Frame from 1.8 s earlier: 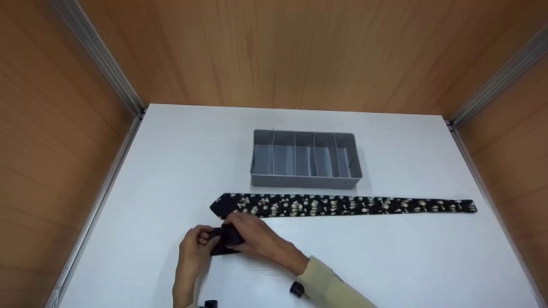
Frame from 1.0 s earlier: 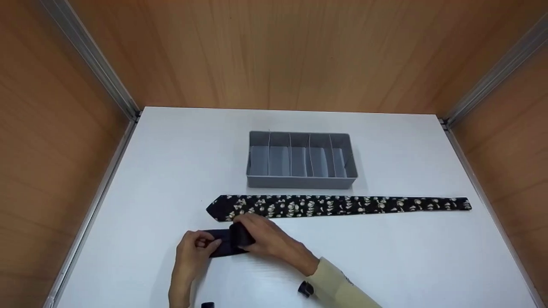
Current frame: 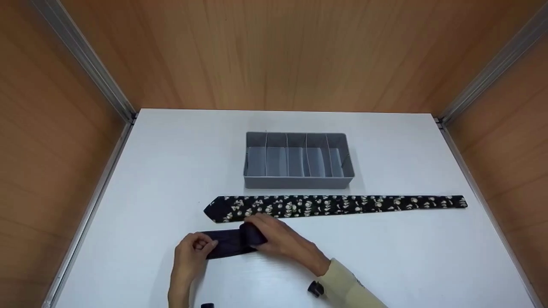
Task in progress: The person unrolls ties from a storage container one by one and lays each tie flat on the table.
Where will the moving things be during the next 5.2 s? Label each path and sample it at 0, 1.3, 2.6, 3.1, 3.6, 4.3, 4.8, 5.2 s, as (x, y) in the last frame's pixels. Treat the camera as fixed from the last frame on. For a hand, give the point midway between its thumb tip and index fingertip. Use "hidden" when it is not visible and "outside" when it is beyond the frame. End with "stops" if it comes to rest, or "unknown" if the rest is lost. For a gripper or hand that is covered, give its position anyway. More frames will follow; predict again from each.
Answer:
dark purple tie: (232, 242) (239, 241) (246, 240) (250, 240) (253, 239) (256, 239) (259, 239) (262, 238)
right hand: (244, 233) (255, 235) (273, 235) (280, 236) (284, 235) (293, 236) (300, 236) (307, 236)

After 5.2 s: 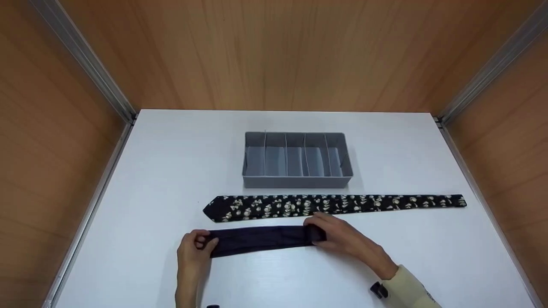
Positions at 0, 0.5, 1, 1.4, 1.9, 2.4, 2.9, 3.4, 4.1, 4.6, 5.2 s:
dark purple tie: (261, 238) (266, 238) (269, 238) (272, 238) (276, 238) (280, 237) (283, 237) (287, 236) (293, 236) (296, 236) (302, 236)
right hand: (305, 235) (312, 234) (319, 235) (326, 234) (334, 235) (341, 234) (349, 235) (358, 233) (369, 233) (378, 233) (388, 234)

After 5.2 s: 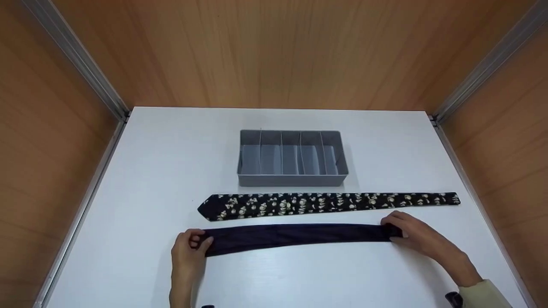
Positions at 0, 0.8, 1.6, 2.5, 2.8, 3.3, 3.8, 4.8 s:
dark purple tie: (297, 234) (301, 234) (309, 233) (313, 233) (315, 233) (318, 233) (320, 233) (327, 233)
right hand: (383, 232) (392, 233) (407, 234) (418, 234) (420, 233) (427, 235) (430, 236) (446, 237)

